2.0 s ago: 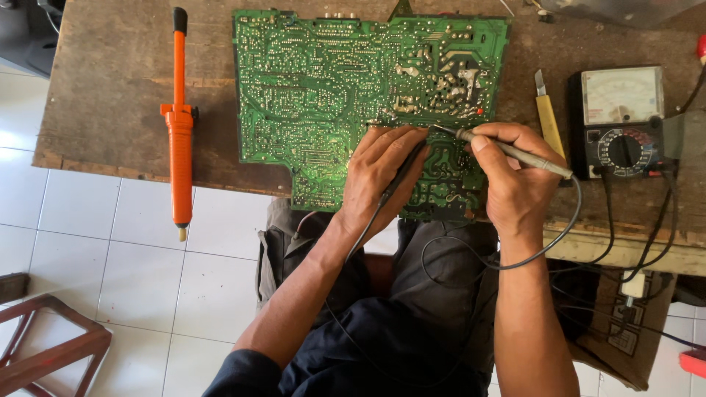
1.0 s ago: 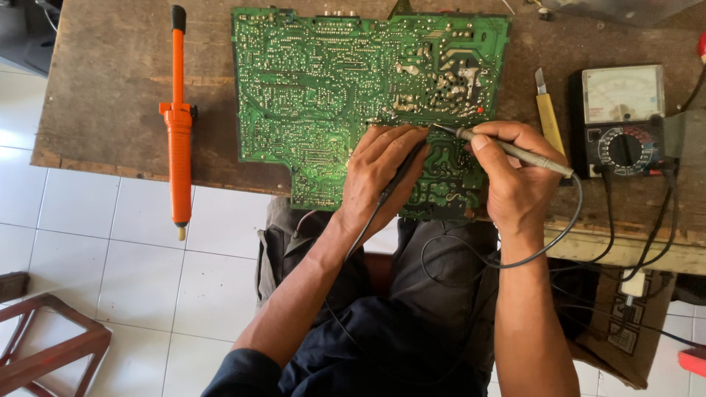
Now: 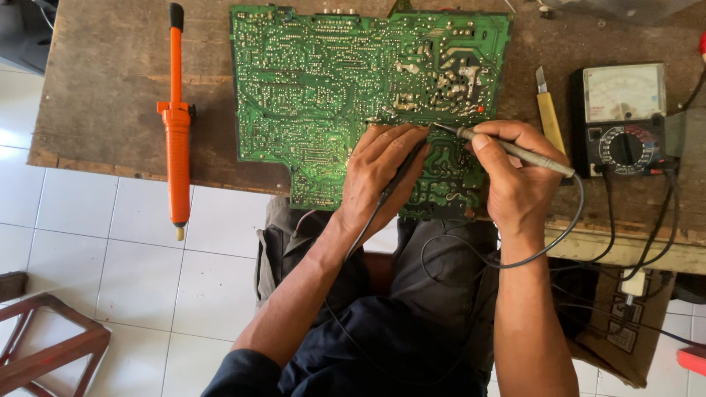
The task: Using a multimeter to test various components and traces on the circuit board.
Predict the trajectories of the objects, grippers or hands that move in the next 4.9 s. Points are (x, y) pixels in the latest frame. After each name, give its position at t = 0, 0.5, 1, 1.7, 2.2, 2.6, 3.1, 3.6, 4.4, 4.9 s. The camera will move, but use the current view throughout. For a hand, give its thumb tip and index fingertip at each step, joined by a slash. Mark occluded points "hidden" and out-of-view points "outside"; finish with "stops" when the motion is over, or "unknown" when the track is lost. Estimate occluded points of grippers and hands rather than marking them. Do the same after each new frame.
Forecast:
gray multimeter probe: (514, 149) (514, 149) (514, 149) (515, 150) (420, 230) (375, 184) (400, 179) stops
black multimeter probe: (403, 169) (403, 168) (403, 169) (404, 169) (406, 219) (534, 155) (508, 150) (500, 152) (493, 150) (493, 151)
left hand: (429, 145)/(431, 131) (430, 147)/(432, 132) (431, 146)/(430, 130) (431, 145)/(430, 131) (422, 175)/(435, 134) (408, 155)/(417, 130) (425, 152)/(427, 136) stops
right hand: (478, 138)/(480, 133) (476, 137)/(479, 133) (478, 137)/(481, 134) (477, 136)/(480, 133) (423, 200)/(416, 183) (518, 152)/(516, 127) (487, 144)/(490, 132) (478, 144)/(482, 138) stops

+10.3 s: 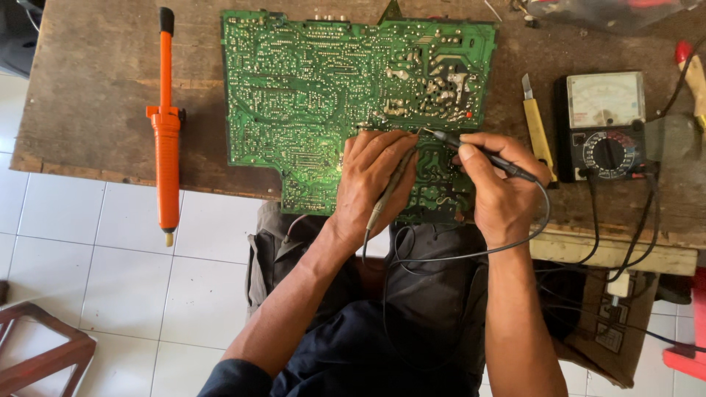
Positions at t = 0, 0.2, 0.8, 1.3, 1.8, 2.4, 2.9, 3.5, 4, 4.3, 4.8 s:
left hand: (417, 155)/(419, 141) (418, 159)/(419, 148) (410, 163)/(411, 147) (413, 163)/(415, 148) (417, 163)/(418, 148) (421, 168)/(419, 153) (414, 163)/(415, 147) stops

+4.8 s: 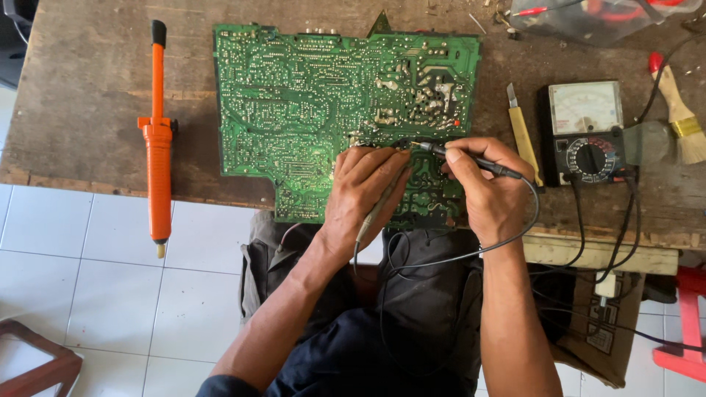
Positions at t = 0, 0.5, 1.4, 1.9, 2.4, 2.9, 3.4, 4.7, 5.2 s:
gray multimeter probe: (382, 198) (384, 197) (383, 198) (387, 196) (388, 210) (373, 219) (378, 190) stops
black multimeter probe: (472, 159) (472, 158) (471, 150) (470, 152) (485, 155) (492, 166) (473, 165) stops
left hand: (409, 171)/(410, 157) (410, 171)/(410, 156) (411, 171)/(411, 155) (411, 170)/(412, 155) (414, 175)/(412, 160) (403, 184)/(399, 167) (407, 162)/(405, 146) stops
right hand: (452, 151)/(452, 148) (452, 149)/(452, 147) (452, 142)/(450, 143) (451, 144)/(448, 144) (462, 150)/(460, 136) (467, 158)/(466, 145) (452, 153)/(454, 147) stops

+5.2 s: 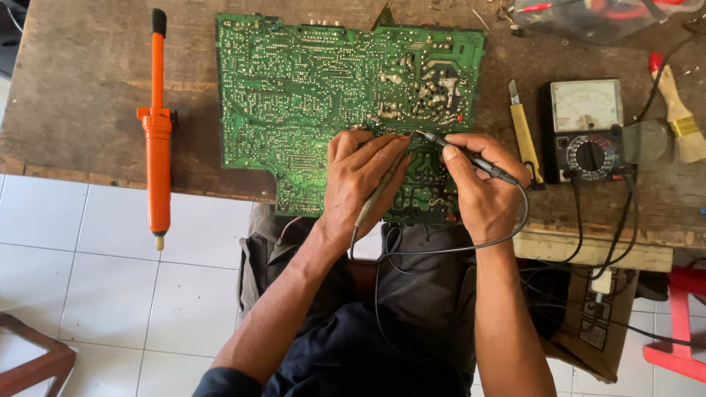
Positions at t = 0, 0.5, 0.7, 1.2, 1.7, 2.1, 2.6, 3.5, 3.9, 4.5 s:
gray multimeter probe: (381, 185) (381, 185) (381, 184) (381, 185) (381, 185) (381, 185) (381, 185) (378, 221) (398, 220) (487, 176)
black multimeter probe: (471, 157) (471, 157) (472, 158) (473, 159) (472, 158) (473, 158) (473, 158) (455, 181) (368, 204) (388, 182)
left hand: (408, 158)/(410, 142) (409, 157)/(410, 142) (410, 157)/(410, 142) (408, 158)/(409, 142) (410, 157)/(410, 141) (410, 158)/(410, 140) (411, 158)/(410, 140) (409, 178)/(403, 144) (389, 178)/(386, 157) (417, 162)/(409, 140)
right hand: (452, 149)/(452, 144) (452, 149)/(452, 145) (452, 150)/(452, 145) (452, 149)/(453, 143) (452, 149)/(452, 145) (453, 147)/(452, 143) (452, 147)/(452, 143) (443, 181)/(442, 154) (416, 204)/(411, 181) (469, 159)/(472, 147)

